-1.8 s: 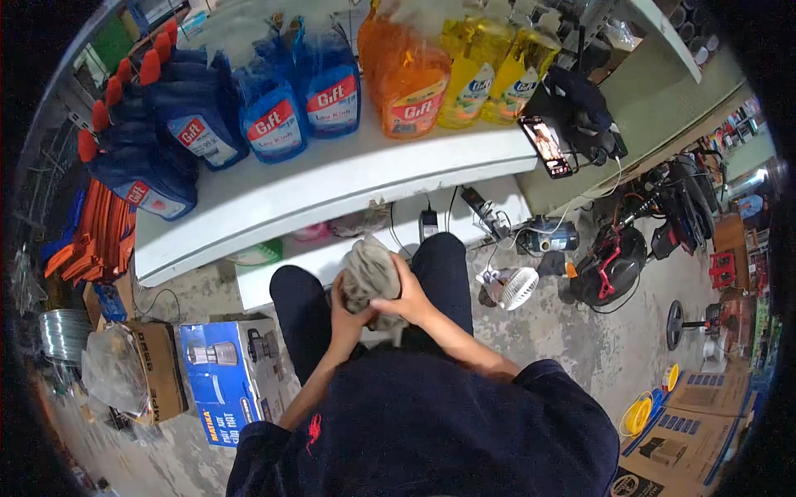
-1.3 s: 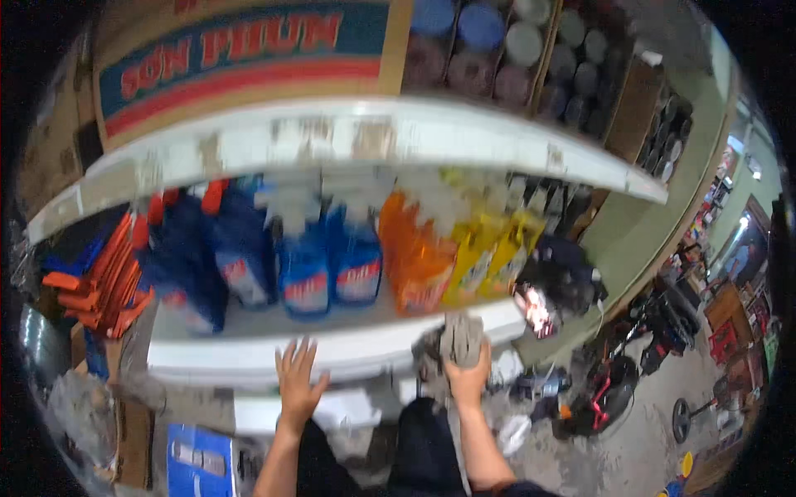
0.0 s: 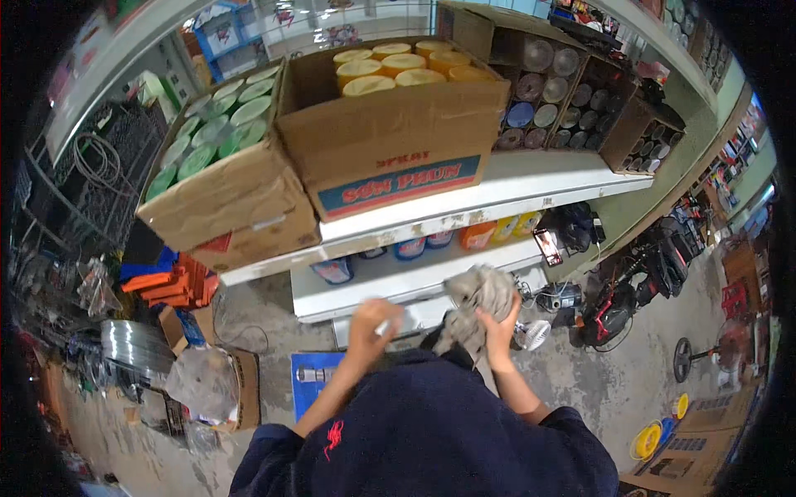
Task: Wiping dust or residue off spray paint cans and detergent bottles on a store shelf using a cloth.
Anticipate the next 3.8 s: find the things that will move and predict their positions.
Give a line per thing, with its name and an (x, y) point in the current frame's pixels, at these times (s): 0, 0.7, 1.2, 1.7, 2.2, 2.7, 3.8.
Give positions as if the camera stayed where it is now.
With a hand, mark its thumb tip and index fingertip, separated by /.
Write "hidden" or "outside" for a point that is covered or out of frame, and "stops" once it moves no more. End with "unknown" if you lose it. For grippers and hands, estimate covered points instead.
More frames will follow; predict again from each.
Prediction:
grey-beige cloth: (476, 302) (497, 191) (553, 174) (550, 199) (476, 291) (434, 289) (401, 319)
left hand: (399, 320)/(398, 311) (370, 262)/(362, 232) (365, 251)/(362, 232) (367, 258)/(361, 242) (474, 307)/(461, 304) (383, 283)/(388, 278) (379, 326)/(381, 317)
right hand: (478, 312)/(511, 289) (500, 185)/(513, 162) (560, 175)/(571, 155) (551, 223)/(562, 200) (477, 295)/(485, 280) (480, 261)/(473, 270) (440, 310)/(442, 306)

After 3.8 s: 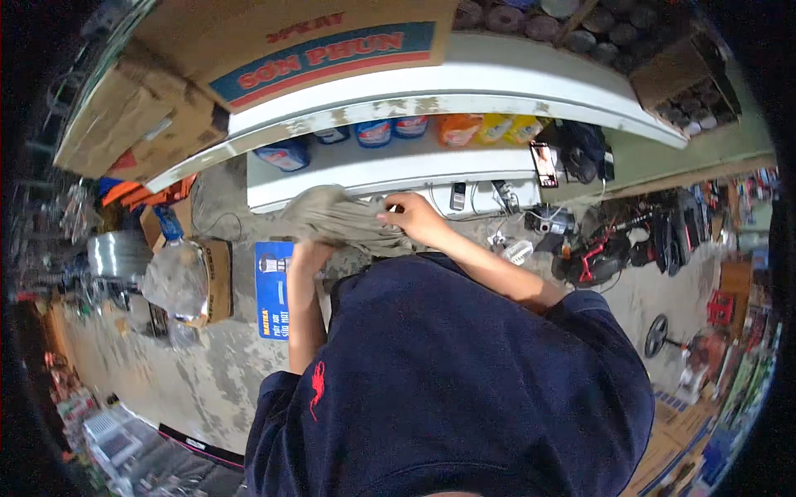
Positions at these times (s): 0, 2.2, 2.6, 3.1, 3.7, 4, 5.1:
grey-beige cloth: (338, 219) (278, 296) (297, 250) (375, 226) (346, 226) (336, 230) (328, 236)
spray paint can with clear cap: hidden outside (637, 168) (393, 275) (361, 260) (361, 239) (320, 216)
left hand: (317, 223)/(322, 212) (260, 302)/(265, 285) (284, 249)/(299, 235) (376, 224)/(396, 219) (354, 214)/(375, 213) (337, 217)/(361, 210) (327, 220)/(353, 204)

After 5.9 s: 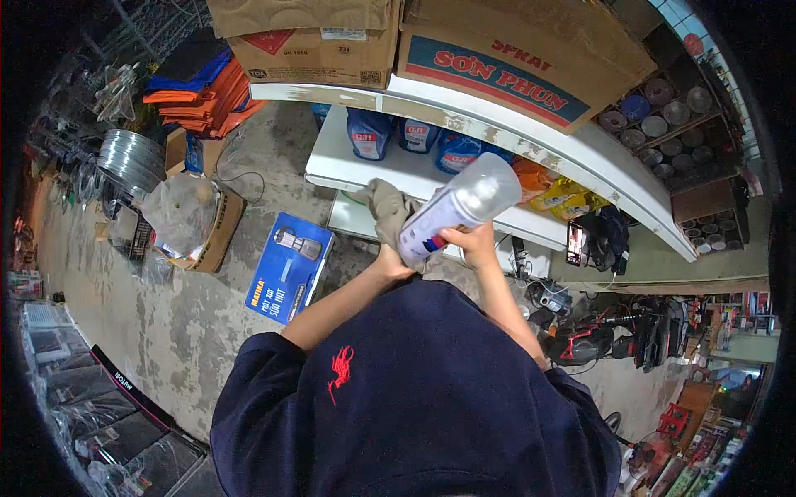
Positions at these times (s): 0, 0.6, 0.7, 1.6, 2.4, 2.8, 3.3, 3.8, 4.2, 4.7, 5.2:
grey-beige cloth: (391, 209) (387, 219) (380, 225) (408, 258) (446, 277) (442, 301) (451, 275) (448, 243) (457, 230) (486, 232) (522, 222)
spray paint can with clear cap: (455, 211) (464, 220) (482, 213) (455, 198) (435, 219) (422, 252) (452, 215) (490, 226) (498, 246) (506, 241) (502, 237)
left hand: (409, 217)/(432, 213) (407, 230)/(415, 211) (396, 228)/(411, 217) (442, 260)/(451, 231) (472, 253)/(467, 232) (479, 246)/(475, 228) (474, 257)/(474, 242) (477, 217)/(475, 188) (485, 207)/(474, 168) (510, 213)/(502, 173) (548, 212)/(545, 178)
right hand: (438, 230)/(450, 194) (464, 231)/(469, 199) (468, 226)/(491, 200) (467, 240)/(501, 199) (541, 244)/(549, 243) (549, 227)/(552, 230) (491, 279)/(486, 236) (510, 293)/(514, 247) (540, 297)/(501, 265) (538, 299)/(518, 259) (509, 285)/(519, 241)

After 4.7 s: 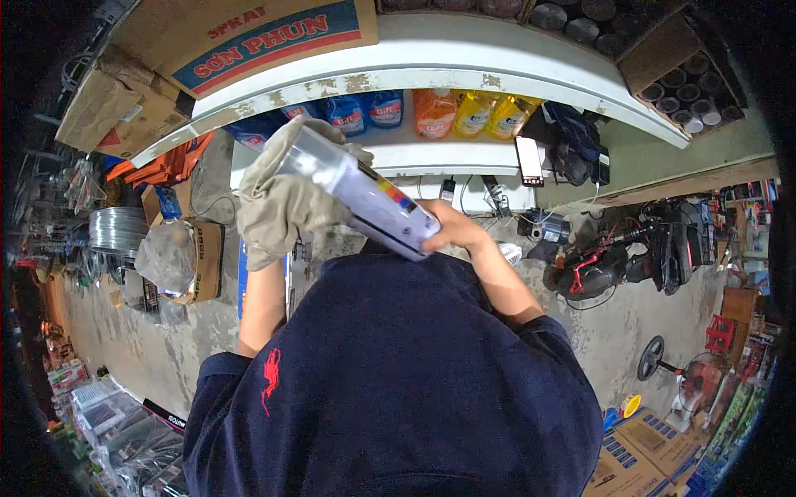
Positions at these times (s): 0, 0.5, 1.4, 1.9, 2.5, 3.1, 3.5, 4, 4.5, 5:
grey-beige cloth: (281, 205) (303, 178) (307, 184) (315, 173) (300, 167) (366, 235) (345, 204) (344, 246) (307, 295) (304, 263)
spray paint can with clear cap: (363, 195) (370, 190) (375, 174) (374, 167) (363, 175) (379, 186) (365, 223) (385, 187) (373, 126) (376, 128)
left hand: (301, 173)/(282, 137) (339, 151)/(320, 115) (345, 172)/(330, 139) (353, 138)/(330, 94) (340, 142)/(325, 118) (411, 234)/(389, 180) (358, 191)/(380, 193) (317, 236)/(328, 230) (280, 289)/(290, 290) (299, 294)/(305, 289)
right hand: (422, 251)/(399, 208) (393, 241)/(401, 186) (407, 252)/(414, 187) (402, 247)/(415, 188) (393, 242)/(404, 191) (387, 215)/(406, 150) (382, 266)/(373, 189) (387, 220)/(400, 163) (364, 142)/(380, 131) (372, 128)/(382, 96)

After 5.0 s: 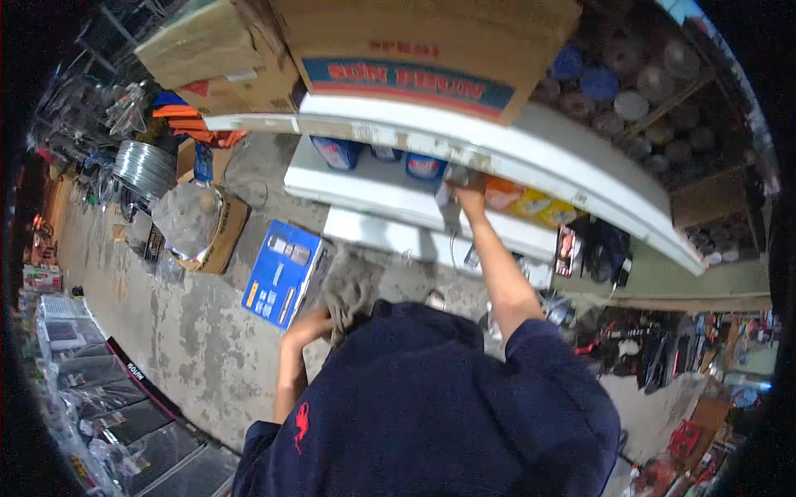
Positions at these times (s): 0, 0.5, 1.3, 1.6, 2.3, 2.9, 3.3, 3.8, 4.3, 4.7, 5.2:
grey-beige cloth: (351, 288) (442, 262) (547, 370) (531, 386) (485, 397) (481, 417) (501, 381) (406, 335) (409, 323) stops
spray paint can with clear cap: (679, 58) (679, 58) (674, 53) hidden hidden hidden hidden (354, 315) (353, 337) (375, 281) (378, 274)
left hand: (339, 317)/(342, 311) (451, 289)/(453, 258) (664, 44)/(689, 44) (670, 51)/(693, 53) (687, 65)/(697, 55) unknown
right hand: (447, 182)/(468, 157) (456, 287)/(448, 256) (569, 356)/(571, 330) (563, 394)/(567, 372) (516, 418)/(521, 397) (507, 420)/(517, 398) (521, 388)/(534, 370) (398, 342)/(440, 313) (401, 327)/(401, 303) (427, 299)/(419, 290) (419, 310)/(412, 287)

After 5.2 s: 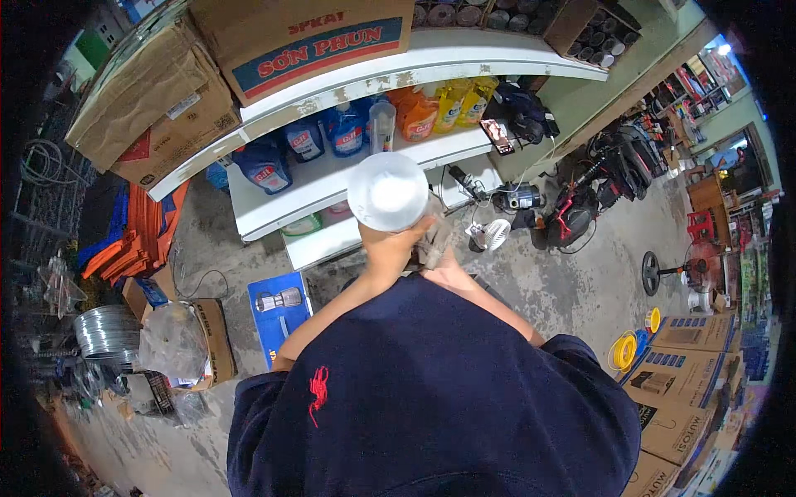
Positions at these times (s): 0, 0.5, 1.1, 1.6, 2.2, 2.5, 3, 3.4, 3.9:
grey-beige cloth: (432, 239) (414, 249) (413, 246) (425, 246) (409, 243) (432, 207) (466, 194) (452, 220) (482, 206)
spray paint can with clear cap: (389, 199) (348, 184) (367, 171) (382, 187) (385, 166) (430, 139) (432, 163) (424, 183) (428, 189)
left hand: (432, 219)/(397, 193) (344, 195)/(342, 166) (351, 174)/(325, 136) (374, 190)/(375, 137) (407, 177)/(360, 126) (409, 193)/(372, 143) (366, 216)/(373, 196) (362, 207)/(407, 237) (353, 211)/(381, 210)
right hand: (435, 219)/(414, 212) (392, 235)/(399, 203) (401, 219)/(406, 190) (388, 221)/(376, 191) (384, 211)/(387, 181) (420, 173)/(413, 155) (454, 142)/(427, 125) (479, 151)/(431, 135) (467, 179)/(436, 167)

